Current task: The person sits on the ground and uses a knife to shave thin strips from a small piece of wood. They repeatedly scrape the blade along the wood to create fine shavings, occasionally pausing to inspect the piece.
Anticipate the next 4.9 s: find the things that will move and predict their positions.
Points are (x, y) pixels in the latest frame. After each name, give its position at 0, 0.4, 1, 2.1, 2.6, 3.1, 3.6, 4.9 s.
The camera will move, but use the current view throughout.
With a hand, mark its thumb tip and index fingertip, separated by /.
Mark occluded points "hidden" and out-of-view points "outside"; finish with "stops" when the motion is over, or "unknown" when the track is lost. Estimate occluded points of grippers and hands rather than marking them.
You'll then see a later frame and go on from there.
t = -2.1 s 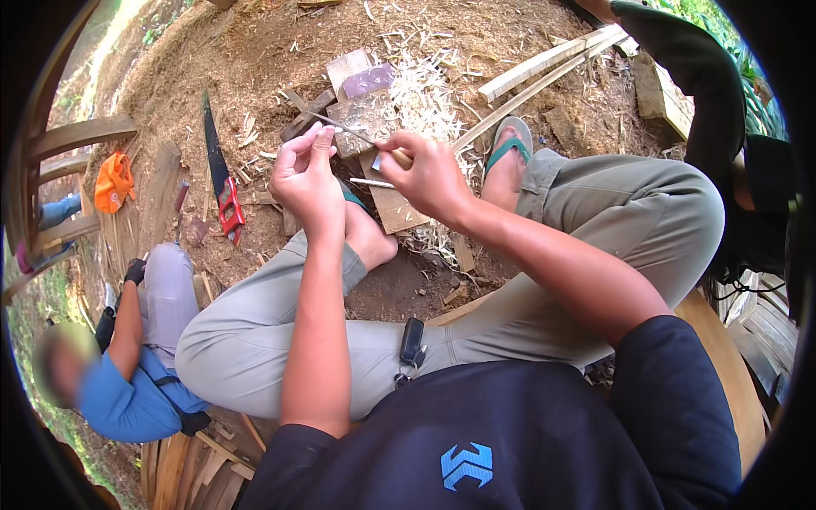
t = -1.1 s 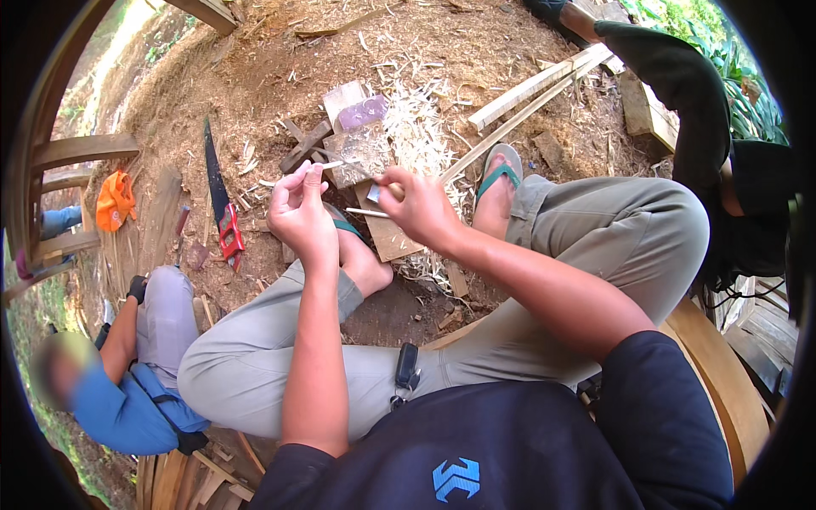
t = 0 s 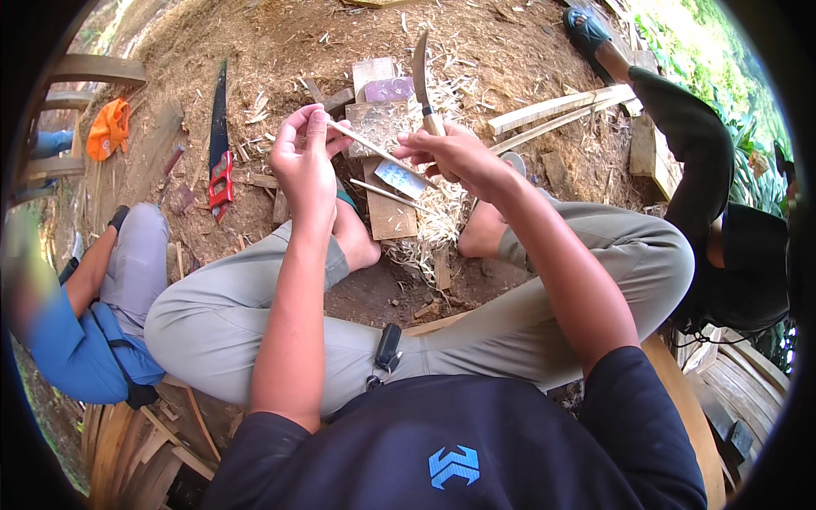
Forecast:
curved knife with wooden handle: (425, 99) (441, 78) (465, 79) (384, 116) (395, 100) (378, 119) (393, 97) (380, 115)
thin pale wooden stick: (375, 148) (368, 103) (418, 95) (349, 87) (350, 83) (354, 85) stops
left hand: (318, 112)/(323, 108) (323, 109)/(335, 106) (397, 140)/(406, 153) (342, 128)/(356, 134) (344, 126)/(358, 133) stops
right hand: (403, 136)/(417, 149) (408, 139)/(430, 129) (411, 130)/(436, 135) (413, 125)/(431, 140) (417, 121)/(435, 130) (408, 128)/(425, 142) (422, 112)/(437, 128) (411, 124)/(425, 139)

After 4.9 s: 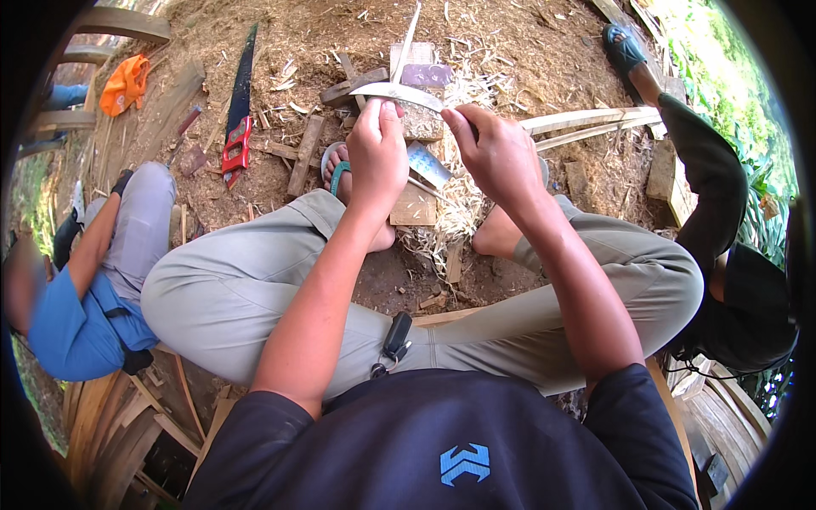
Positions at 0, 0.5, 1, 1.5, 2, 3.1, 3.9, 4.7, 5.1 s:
curved knife with wooden handle: (422, 98) (483, 61) (447, 102) (420, 146) (438, 158) stops
thin pale wooden stick: (402, 61) (421, 75) (414, 121) (407, 136) (418, 137) stops
left hand: (387, 104)/(398, 115) (398, 111)/(407, 126) (399, 133)/(391, 151) (393, 150)/(394, 168) (413, 149)/(411, 172) stops
right hand: (453, 112)/(463, 129) (498, 84)/(498, 99) (463, 117)/(472, 127) (437, 158)/(452, 173) (457, 179)/(474, 190) (454, 178)/(473, 193) (454, 178)/(472, 192) stops

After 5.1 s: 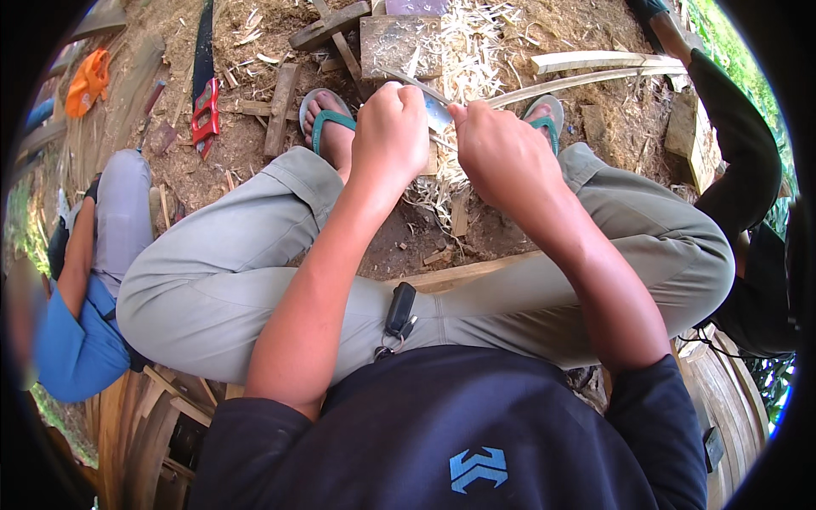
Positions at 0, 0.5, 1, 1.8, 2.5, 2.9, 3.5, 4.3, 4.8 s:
curved knife with wooden handle: (433, 93) (442, 80) (442, 84) (440, 73) (444, 75) (447, 74) (454, 68) (460, 72) (449, 81)
thin pale wooden stick: (408, 74) (412, 77) (409, 79) (410, 80) (413, 86) stops
left hand: (407, 87)/(409, 114) (410, 89)/(411, 113) (409, 90)/(409, 113) (409, 92)/(409, 115) (417, 101)/(411, 115) (419, 102)/(412, 117) (422, 104)/(415, 117) (429, 108)/(419, 121) (433, 109)/(422, 120)
right hand: (455, 118)/(478, 133) (459, 103)/(478, 121) (460, 104)/(478, 123) (455, 89)/(471, 110) (464, 94)/(476, 109) (465, 91)/(480, 108) (465, 83)/(481, 102) (478, 98)/(492, 111) (478, 111)/(488, 119)

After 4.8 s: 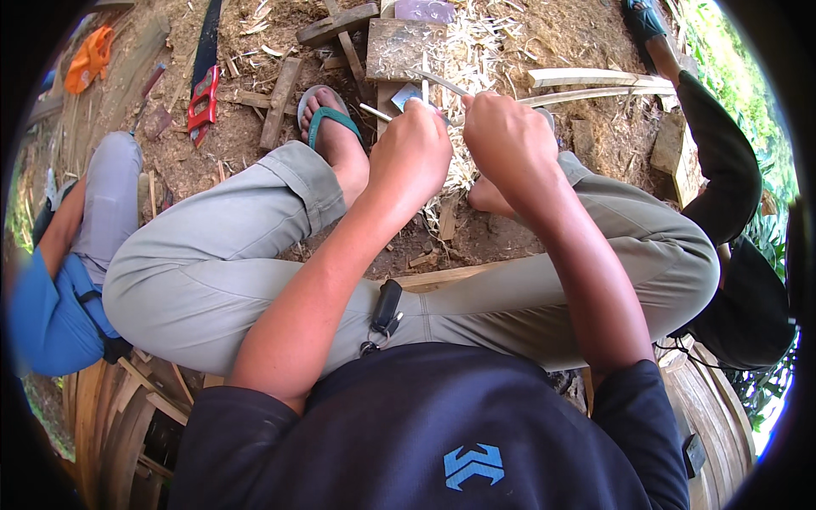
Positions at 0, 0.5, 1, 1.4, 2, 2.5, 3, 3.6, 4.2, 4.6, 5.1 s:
curved knife with wooden handle: (453, 87) (456, 84) (454, 83) (464, 74) (487, 35) (467, 31) (479, 28) (432, 43) (432, 74) stops
thin pale wooden stick: (425, 88) (427, 88) (427, 90) (424, 88) (443, 54) (425, 61) (407, 40) (406, 50) stops
left hand: (436, 111)/(423, 122) (438, 110)/(425, 121) (437, 111)/(423, 122) (433, 111)/(419, 121) (440, 85)/(432, 90) (395, 26)/(412, 31) (386, 18)/(382, 12) (383, 36)/(381, 30) (406, 41)/(403, 36) stops
right hand: (479, 117)/(486, 125) (495, 135)/(491, 122) (468, 98)/(486, 120) (478, 91)/(489, 108) (440, 65)/(471, 73) (428, 86)/(469, 77) (442, 72)/(471, 67) (444, 95)/(443, 106) (441, 118)/(441, 126) (435, 116)/(439, 120) (438, 110)/(442, 124)

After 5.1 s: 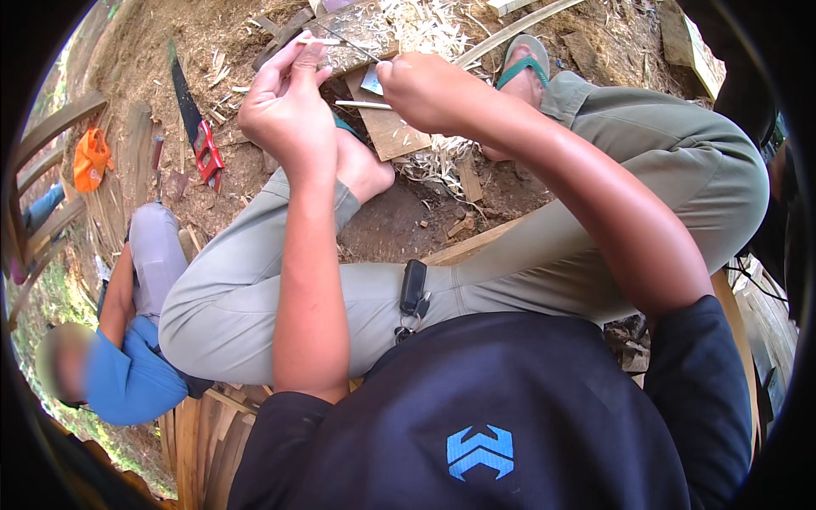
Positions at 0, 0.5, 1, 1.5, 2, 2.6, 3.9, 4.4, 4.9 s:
curved knife with wooden handle: (365, 52) (353, 51) (369, 56) (377, 54) (338, 52) (358, 50) (373, 54) (364, 53) (357, 53)
right hand: (385, 83)/(401, 93) (379, 85)/(392, 89) (384, 85)/(395, 87) (391, 89)/(400, 90) (374, 91)/(383, 89) (382, 88)/(391, 87) (392, 85)/(405, 88) (382, 81)/(395, 87) (379, 80)/(394, 91)

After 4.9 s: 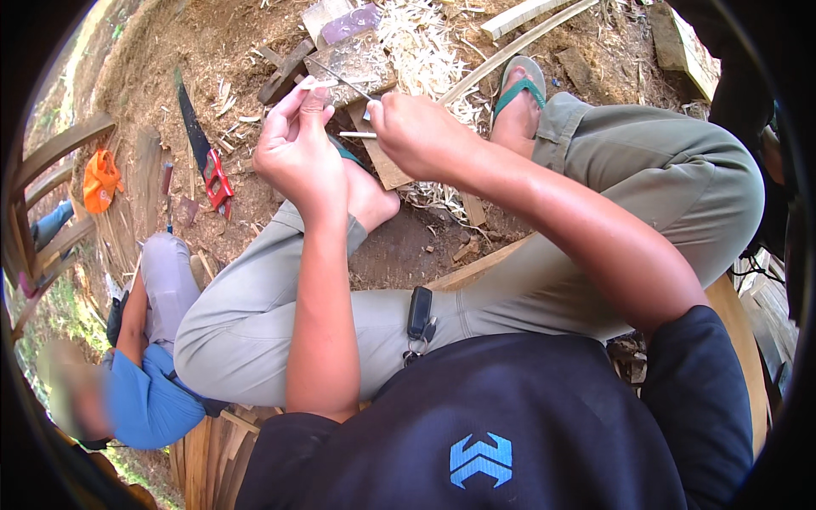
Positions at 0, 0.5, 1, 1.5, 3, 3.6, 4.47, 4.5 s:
curved knife with wooden handle: (357, 89) (347, 90) (357, 89) (374, 93) (362, 93) (368, 92) (361, 92) (354, 91)

